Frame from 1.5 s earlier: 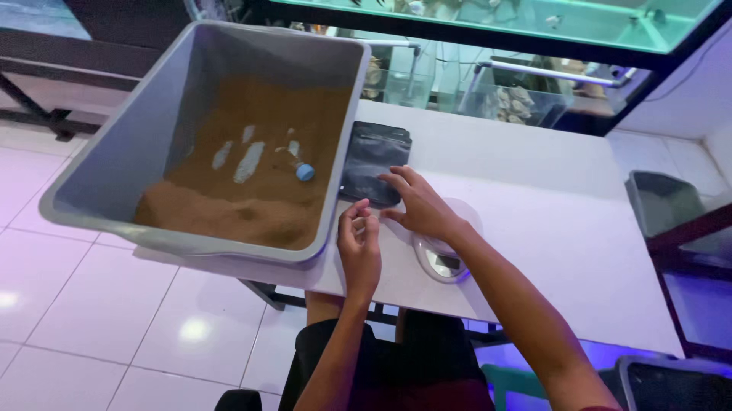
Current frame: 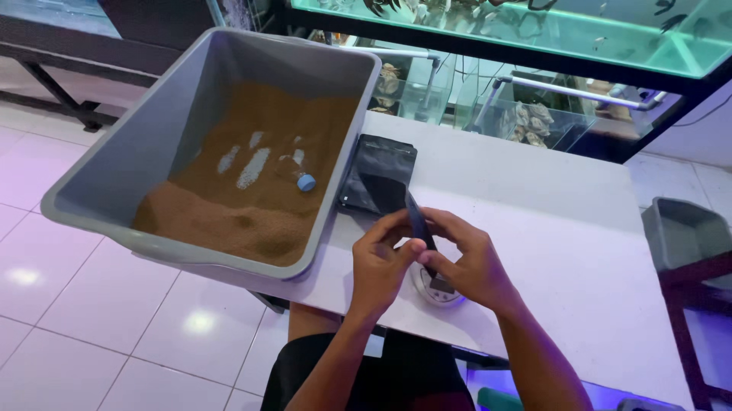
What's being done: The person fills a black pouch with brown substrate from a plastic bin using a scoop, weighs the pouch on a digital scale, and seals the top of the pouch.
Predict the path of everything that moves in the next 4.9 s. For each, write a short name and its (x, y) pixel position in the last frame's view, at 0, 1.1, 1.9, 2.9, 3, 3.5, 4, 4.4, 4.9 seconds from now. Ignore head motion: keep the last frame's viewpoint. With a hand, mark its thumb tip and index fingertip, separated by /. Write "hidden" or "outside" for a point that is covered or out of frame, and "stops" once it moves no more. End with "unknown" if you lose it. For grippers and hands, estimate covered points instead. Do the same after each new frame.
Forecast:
black pouch: (419, 226) (394, 218) (389, 203) (419, 212) (423, 210) (402, 184) (437, 202) (444, 213) (468, 215)
left hand: (423, 240)/(412, 213) (435, 255)/(422, 218) (441, 245)/(416, 215) (413, 234)/(402, 190) (416, 228)/(407, 184) (438, 236)/(451, 201) (390, 182)/(374, 155) (400, 181)/(380, 177) (389, 194)/(401, 197)
right hand: (411, 257)/(417, 206) (426, 271)/(430, 223) (430, 232)/(425, 233) (457, 217)/(454, 229) (437, 247)/(440, 258) (447, 274)/(436, 228) (472, 270)/(470, 219) (472, 278)/(473, 240) (519, 233)/(505, 236)

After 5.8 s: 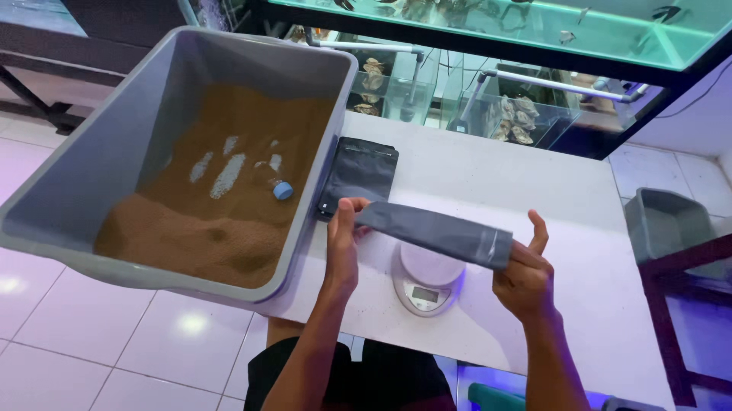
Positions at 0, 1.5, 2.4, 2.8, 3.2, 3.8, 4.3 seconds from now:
black pouch: (435, 233) (236, 143) (155, 150) (185, 171) (193, 176) (173, 166) (186, 171)
clear plastic bottle scoop with blue cap: (271, 180) hidden (262, 166) (233, 96) (189, 110) (259, 226) (241, 117)
left hand: (342, 200)/(372, 206) (276, 187)/(222, 88) (193, 159)/(114, 116) (225, 193)/(161, 133) (235, 201)/(175, 134) (209, 181)/(134, 130) (222, 191)/(153, 135)
right hand: (498, 253)/(490, 265) (269, 167)/(263, 144) (274, 178)/(280, 172) (276, 110)/(259, 97) (246, 114)/(205, 99) (280, 242)/(279, 229) (268, 118)/(257, 104)

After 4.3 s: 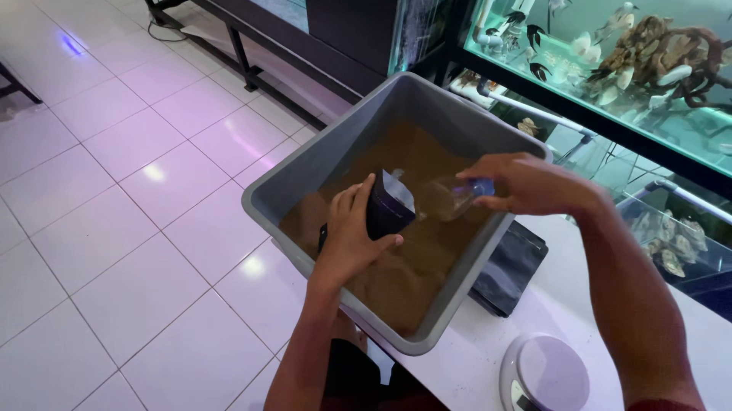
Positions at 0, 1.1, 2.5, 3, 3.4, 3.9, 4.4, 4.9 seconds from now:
black pouch: (383, 212) (378, 208) (379, 207) (383, 213) (388, 219) (371, 202) (374, 206) (385, 218)
clear plastic bottle scoop with blue cap: (455, 196) (399, 282) (406, 287) (460, 203) (427, 178) (396, 262) (443, 239) (423, 177)
left hand: (403, 240)/(372, 175) (398, 229)/(359, 173) (397, 231)/(361, 172) (399, 239)/(372, 177) (406, 250)/(385, 183) (392, 221)/(347, 167) (391, 226)/(355, 171) (401, 245)/(379, 182)
right hand: (474, 204)/(464, 181) (408, 302)/(409, 287) (419, 301)/(405, 292) (483, 208)/(462, 185) (465, 191)/(440, 168) (409, 273)/(395, 260) (457, 241)/(446, 231) (460, 187)/(437, 169)

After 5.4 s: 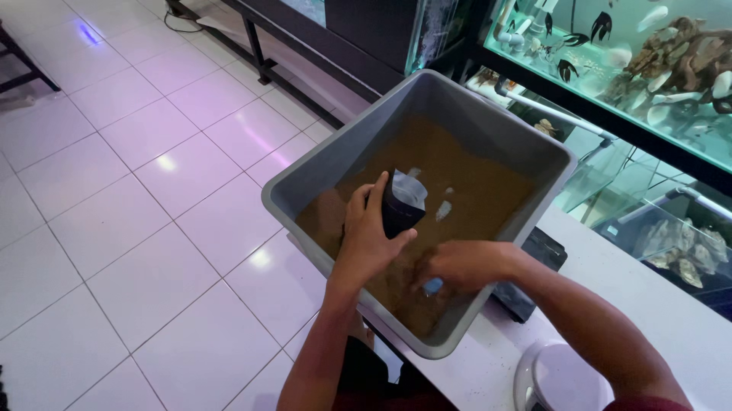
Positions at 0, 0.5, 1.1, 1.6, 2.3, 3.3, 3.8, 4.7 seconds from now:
clear plastic bottle scoop with blue cap: (424, 287) (473, 219) (462, 163) (417, 274) (464, 176) (447, 257) (464, 178) (451, 243)
left hand: (413, 229)/(384, 172) (416, 234)/(388, 173) (421, 245)/(401, 183) (416, 232)/(380, 173) (422, 247)/(404, 183) (420, 241)/(393, 179) (423, 248)/(405, 184) (423, 242)/(398, 179)
right hand: (438, 301)/(427, 295) (488, 223)/(479, 207) (493, 182)/(478, 152) (427, 296)/(421, 283) (500, 191)/(479, 155) (459, 270)/(451, 257) (502, 190)/(478, 154) (460, 249)/(449, 233)

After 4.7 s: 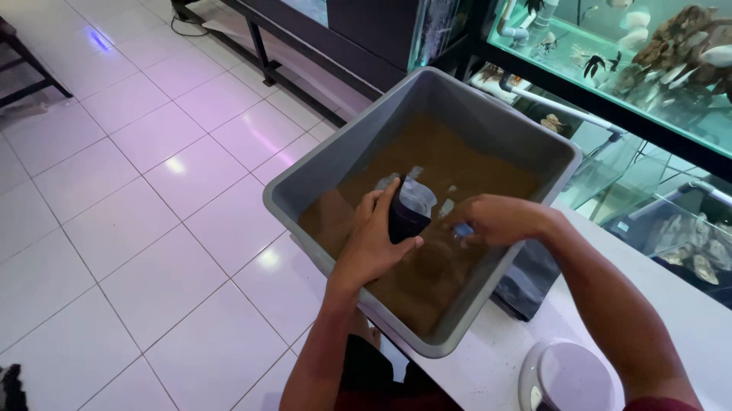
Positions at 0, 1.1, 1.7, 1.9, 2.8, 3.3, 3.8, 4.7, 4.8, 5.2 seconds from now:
clear plastic bottle scoop with blue cap: (453, 242) (445, 218) (479, 192) (475, 166) (428, 273) (478, 175) (458, 157) (477, 190) (479, 175) (453, 172)
right hand: (462, 248)/(451, 233) (459, 226)/(456, 210) (494, 198)/(482, 175) (507, 181)/(491, 145) (440, 292)/(433, 282) (506, 188)/(491, 158) (488, 175)/(471, 144) (501, 199)/(488, 170) (506, 187)/(491, 158) (490, 188)/(466, 169)

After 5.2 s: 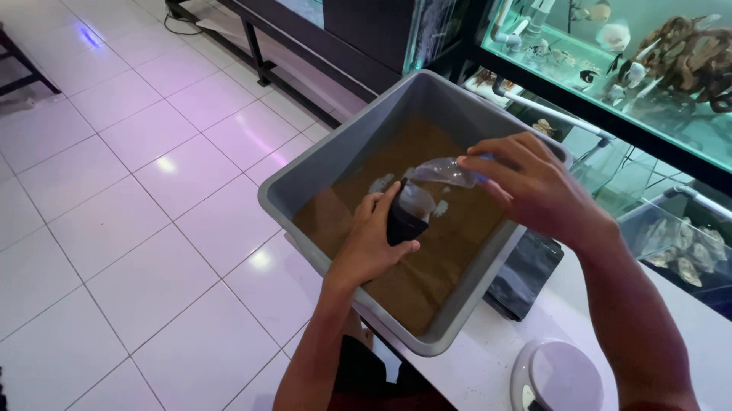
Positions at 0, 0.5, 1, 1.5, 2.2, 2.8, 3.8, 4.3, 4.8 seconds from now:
clear plastic bottle scoop with blue cap: (448, 172) (428, 269) (474, 194) (451, 168) (425, 274) (455, 177) (448, 240) (450, 180) (442, 238)
left hand: (420, 249)/(398, 182) (419, 244)/(395, 180) (418, 246)/(395, 180) (417, 246)/(396, 181) (414, 240)/(390, 179) (416, 244)/(398, 182) (412, 232)/(383, 175) (417, 245)/(399, 183) (415, 240)/(395, 180)
right hand: (485, 189)/(461, 170) (442, 280)/(432, 276) (496, 201)/(481, 177) (483, 185)/(465, 161) (440, 286)/(423, 276) (489, 190)/(467, 158) (459, 245)/(455, 239) (489, 192)/(463, 159) (463, 242)/(445, 228)

